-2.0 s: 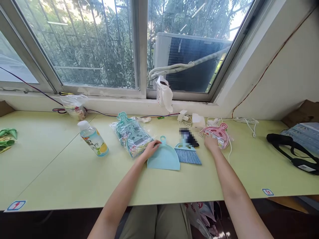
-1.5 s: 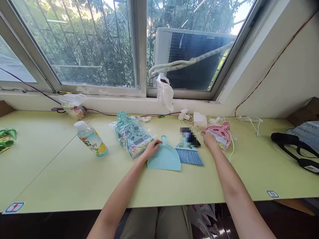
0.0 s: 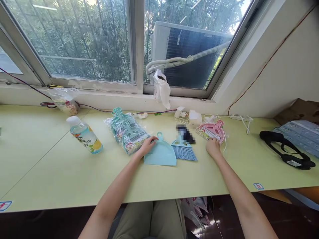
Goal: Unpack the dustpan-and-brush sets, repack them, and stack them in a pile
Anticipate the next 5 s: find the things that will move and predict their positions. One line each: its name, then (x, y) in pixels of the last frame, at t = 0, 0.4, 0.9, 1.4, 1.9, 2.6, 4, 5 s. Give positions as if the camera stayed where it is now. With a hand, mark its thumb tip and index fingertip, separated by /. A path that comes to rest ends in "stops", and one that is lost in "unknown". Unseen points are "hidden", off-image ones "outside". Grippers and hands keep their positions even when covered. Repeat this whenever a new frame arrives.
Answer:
right hand: (211, 144)/(211, 140) (205, 141)/(207, 136) (202, 138)/(204, 133) (200, 137)/(200, 136) (201, 137)/(200, 134) (198, 135)/(197, 132) (208, 140)/(210, 132) (206, 139)/(204, 135)

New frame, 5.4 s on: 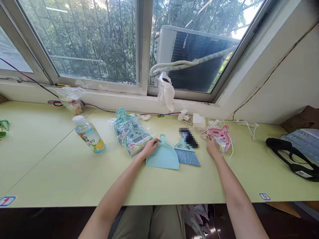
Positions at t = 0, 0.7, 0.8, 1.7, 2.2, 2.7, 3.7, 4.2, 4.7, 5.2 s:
right hand: (210, 143)/(208, 136) (207, 141)/(205, 136) (207, 141)/(205, 135) (203, 140)/(203, 133) (209, 144)/(207, 136) (212, 145)/(211, 139) (206, 139)/(204, 139) (212, 138)/(213, 135) unknown

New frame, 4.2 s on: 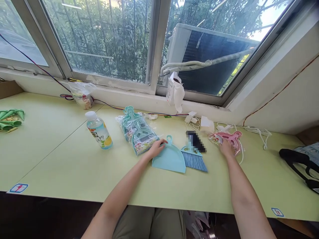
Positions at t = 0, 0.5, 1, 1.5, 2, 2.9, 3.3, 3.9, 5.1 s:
teal dustpan: (169, 158) (169, 158) (169, 156) (169, 157) (170, 155) (175, 154) (174, 154) (173, 154) (169, 136)
teal hand brush with blue bristles: (192, 156) (192, 156) (192, 156) (191, 155) (197, 152) (175, 153) (175, 154) (174, 153) (169, 136)
left hand: (165, 145)/(168, 144) (165, 144)/(168, 143) (164, 145)/(168, 143) (164, 146)/(168, 144) (165, 143)/(166, 141) (169, 147)/(171, 140) (170, 147)/(172, 142) (170, 147)/(171, 141) (161, 138)/(160, 134)

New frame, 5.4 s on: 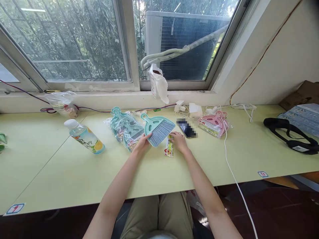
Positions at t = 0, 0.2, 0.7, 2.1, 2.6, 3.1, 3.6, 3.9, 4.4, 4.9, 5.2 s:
teal dustpan: (159, 129) (158, 129) (160, 131) (158, 130) (158, 129) (164, 128) (168, 128) (165, 131) (161, 134) stops
teal hand brush with blue bristles: (159, 129) (158, 129) (160, 131) (158, 129) (158, 129) (164, 127) (168, 128) (165, 130) (161, 133) stops
yellow printed label card: (169, 147) (169, 150) (165, 139) (162, 134) (163, 134) (171, 130) (174, 131) (171, 132) (167, 134) stops
left hand: (152, 134)/(151, 129) (153, 134)/(151, 128) (157, 139)/(155, 129) (154, 138)/(151, 128) (155, 138)/(152, 129) (156, 135)/(154, 128) (140, 136)/(145, 136) (142, 133)/(141, 131) (142, 135)/(141, 128) (139, 134)/(141, 130) (139, 133)/(142, 128)
right hand: (170, 139)/(168, 136) (169, 140)/(169, 139) (173, 132)/(175, 133) (166, 134)/(165, 130) (165, 135)/(165, 132) (172, 132)/(172, 129) (174, 132)/(175, 130) (172, 134)/(172, 131) (170, 135)/(169, 133) stops

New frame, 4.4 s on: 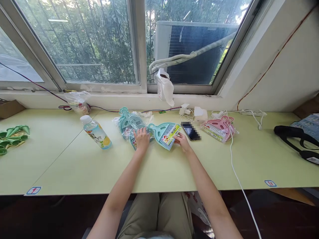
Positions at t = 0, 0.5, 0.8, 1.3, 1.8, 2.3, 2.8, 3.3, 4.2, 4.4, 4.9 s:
clear plastic packaging bag: (138, 127) (139, 126) (140, 126) (142, 126) (150, 126) (154, 126) (161, 124) (166, 126) (168, 129) (169, 129) (170, 131)
left hand: (147, 134)/(146, 127) (144, 133)/(146, 129) (145, 132)/(147, 128) (147, 131)/(149, 129) (155, 132)/(155, 129) (155, 130)/(152, 125) (162, 134)/(155, 127) (167, 139)/(157, 126) (166, 139)/(166, 137) (168, 140)/(166, 137) (169, 142)/(166, 138)

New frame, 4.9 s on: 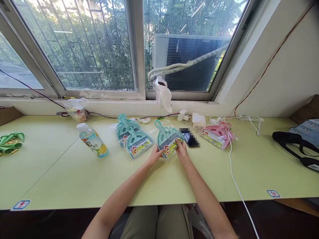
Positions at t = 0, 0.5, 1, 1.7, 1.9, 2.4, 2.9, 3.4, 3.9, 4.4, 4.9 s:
yellow printed label card: (172, 147) (172, 147) (169, 143) (173, 141) stops
left hand: (167, 149)/(164, 145) (167, 150)/(164, 144) (162, 146)/(160, 142) (165, 145)/(164, 140) (166, 147)/(163, 139) (166, 147)/(162, 140) (165, 147)/(162, 141) (164, 146)/(160, 139) (164, 146)/(161, 140) (163, 144)/(163, 141) (165, 147)/(163, 142)

